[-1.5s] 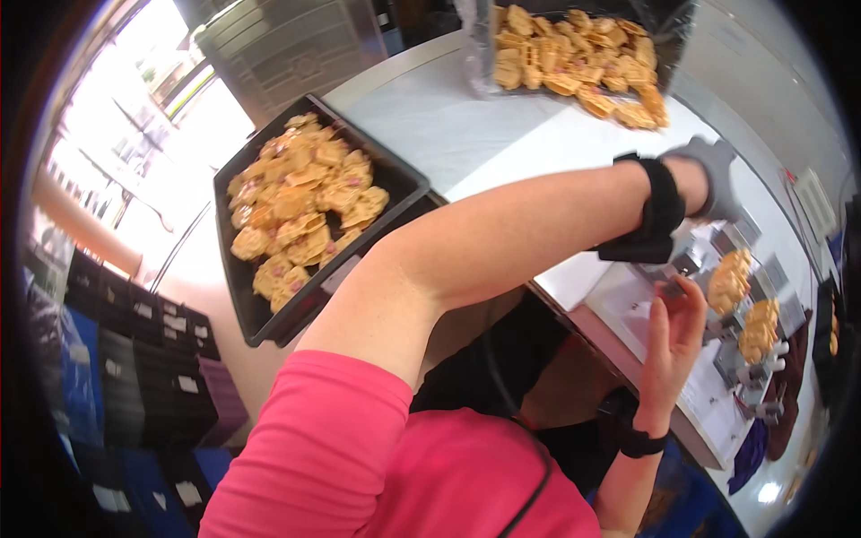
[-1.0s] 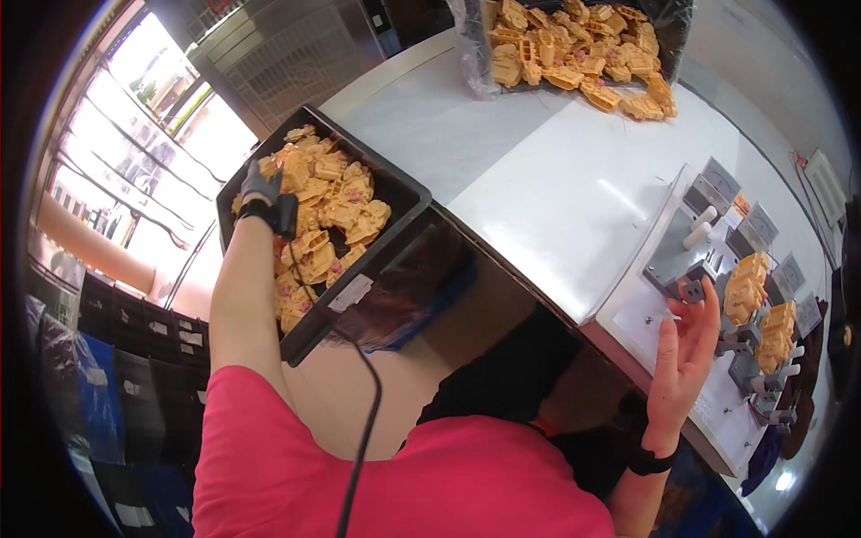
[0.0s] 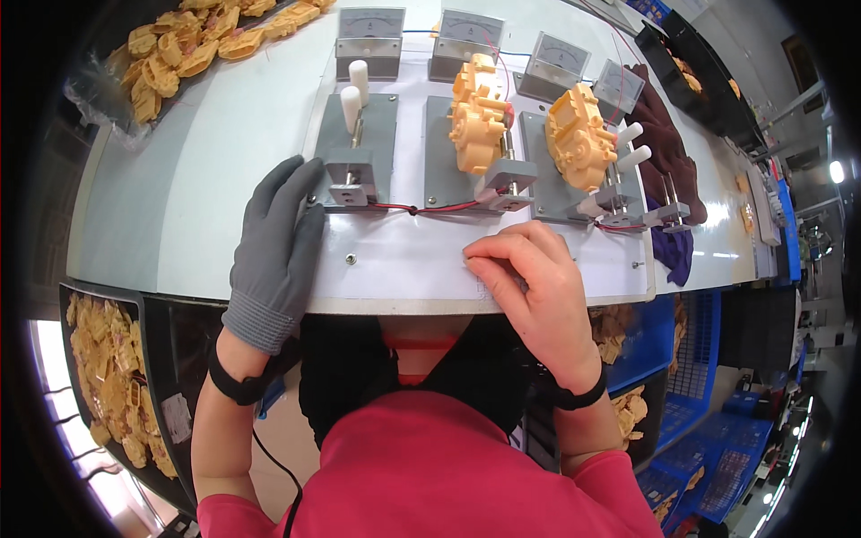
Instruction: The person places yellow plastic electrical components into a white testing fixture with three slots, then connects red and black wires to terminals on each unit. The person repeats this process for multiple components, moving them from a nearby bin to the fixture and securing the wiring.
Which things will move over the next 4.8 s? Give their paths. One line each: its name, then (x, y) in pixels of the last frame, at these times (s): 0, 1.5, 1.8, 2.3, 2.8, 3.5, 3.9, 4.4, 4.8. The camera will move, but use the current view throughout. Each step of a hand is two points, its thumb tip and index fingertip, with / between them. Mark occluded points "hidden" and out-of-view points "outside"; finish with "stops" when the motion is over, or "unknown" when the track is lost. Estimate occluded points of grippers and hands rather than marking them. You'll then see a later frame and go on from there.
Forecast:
yellow plastic gearbox: (478, 114) (478, 114) (441, 136) (95, 212) hidden hidden hidden hidden hidden
left hand: (312, 212)/(311, 163) (388, 84)/(412, 38) (504, 130)/(473, 85) (77, 219)/(80, 192) (89, 234)/(87, 218) (318, 207)/(323, 156) stops
right hand: (478, 267)/(483, 255) (483, 238)/(510, 184) (474, 237)/(490, 202) (520, 227)/(530, 189) (531, 242)/(559, 189) (570, 261)/(574, 255) stops

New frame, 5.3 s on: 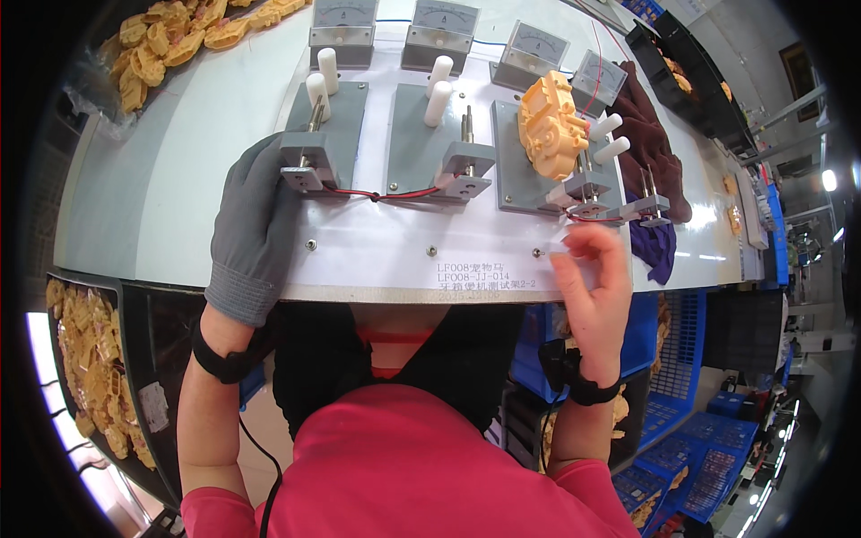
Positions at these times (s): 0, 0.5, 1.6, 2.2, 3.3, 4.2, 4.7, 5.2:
yellow plastic gearbox: (553, 125) (553, 125) (55, 306) hidden hidden hidden hidden hidden
black plastic-lined bin of gearboxes: (135, 36) (135, 36) (135, 36) outside (160, 17) (152, 14) stops
left hand: (283, 189)/(288, 143) (548, 73)/(531, 47) (57, 296)/(46, 309) (134, 85)/(115, 99) (105, 159)/(101, 165) (289, 28)/(296, 7) outside (241, 25)/(254, 2)
right hand: (554, 256)/(572, 231) (568, 220)/(588, 189) (604, 220)/(609, 197) (694, 233)/(694, 206) outside (640, 345)/(641, 323) (689, 225)/(678, 192) (467, 18)/outside

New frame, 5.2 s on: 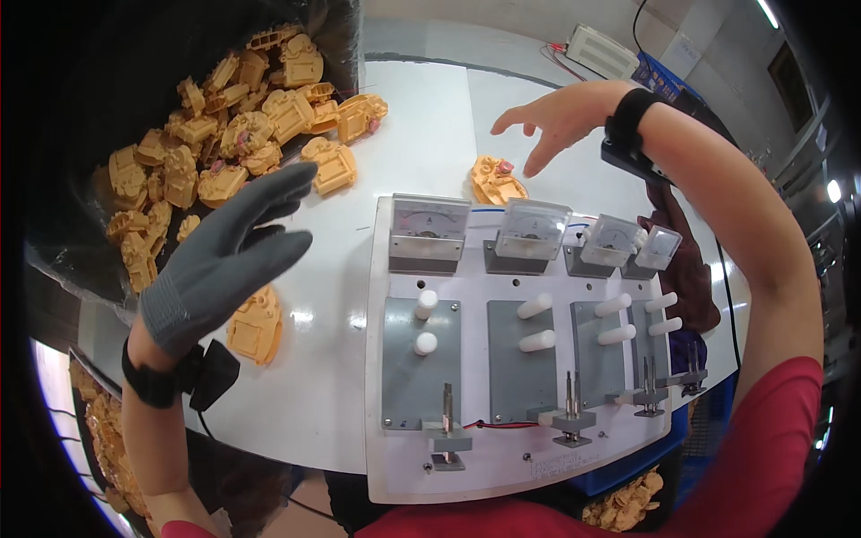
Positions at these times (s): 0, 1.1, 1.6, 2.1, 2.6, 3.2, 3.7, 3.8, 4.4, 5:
yellow plastic gearbox: (496, 182) (440, 348) (296, 370) (290, 369) (294, 361) (346, 264) (374, 287) (390, 291) (422, 339) (422, 339)
left hand: (303, 238)/(302, 171) (425, 481)/(444, 411) (210, 426)/(263, 376) (244, 405)/(291, 374) (247, 377)/(298, 357) (298, 264)/(310, 230) (379, 318)/(360, 244) (404, 316)/(387, 251) (364, 345)/(355, 273) (274, 347)/(242, 301)
right hand: (532, 179)/(506, 130) outside (503, 521)/(522, 474) (433, 469)/(448, 409) (431, 483)/(437, 445) (426, 494)/(431, 455) (423, 498)/(429, 458) (422, 497)/(428, 456) (432, 494)/(450, 456) (522, 452)/(525, 448)

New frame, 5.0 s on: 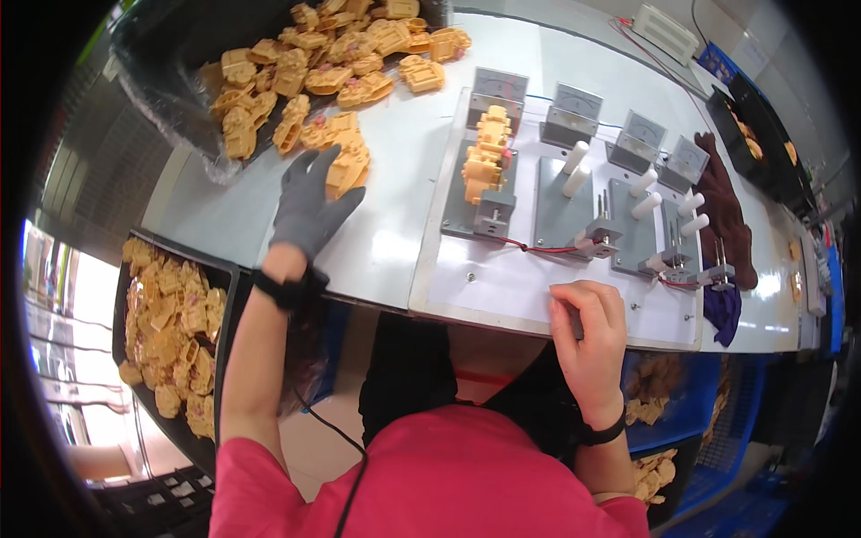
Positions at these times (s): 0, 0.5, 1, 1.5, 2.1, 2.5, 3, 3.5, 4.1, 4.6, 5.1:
yellow plastic gearbox: (347, 167) (348, 175) (356, 179) (344, 147) (509, 158) (551, 117) (587, 159) (573, 142) (586, 176) stops
yellow plastic gearbox: (328, 130) (328, 130) (328, 130) (328, 130) (328, 130) (328, 130) (328, 130) (328, 130) (328, 130) (328, 130) (383, 154)
left hand: (356, 196)/(338, 155) (338, 206)/(314, 172) (354, 182)/(350, 178) (311, 200)/(325, 148) (495, 201)/(490, 141) (533, 148)/(551, 111) (557, 159)/(586, 167) (539, 166)/(581, 147) (543, 204)/(593, 124) (355, 159)/(341, 108) (377, 191)/(367, 124)
right hand: (558, 305)/(561, 294) (560, 301)/(563, 290) (563, 300)/(565, 289) (592, 279)/(624, 234) (573, 285)/(588, 246) (570, 292)/(585, 258) (571, 293)/(587, 258) (573, 293)/(587, 257) (586, 281)/(605, 253) (576, 303)/(585, 285) (578, 304)/(588, 282)

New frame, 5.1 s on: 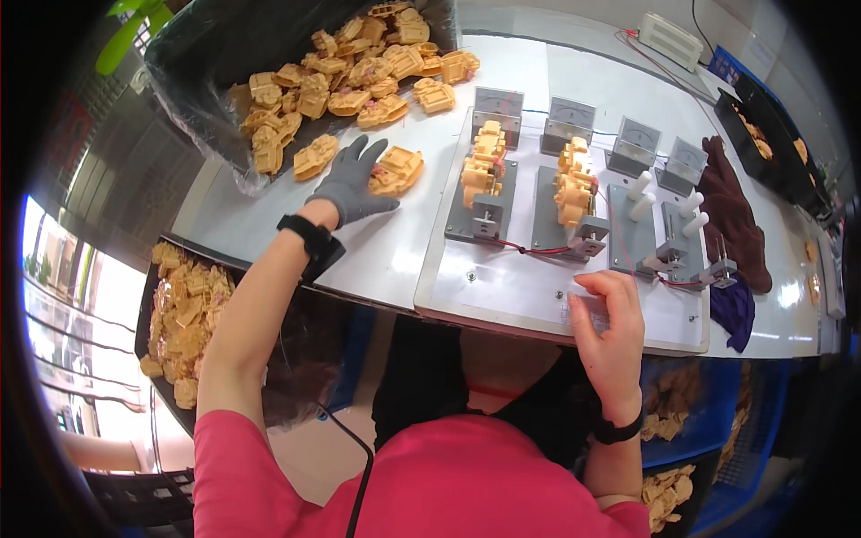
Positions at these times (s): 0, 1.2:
yellow plastic gearbox: (396, 171) (685, 131)
left hand: (393, 205)/(382, 144) (479, 65)/(534, 110)
right hand: (577, 304)/(585, 282) (650, 280)/(667, 255)

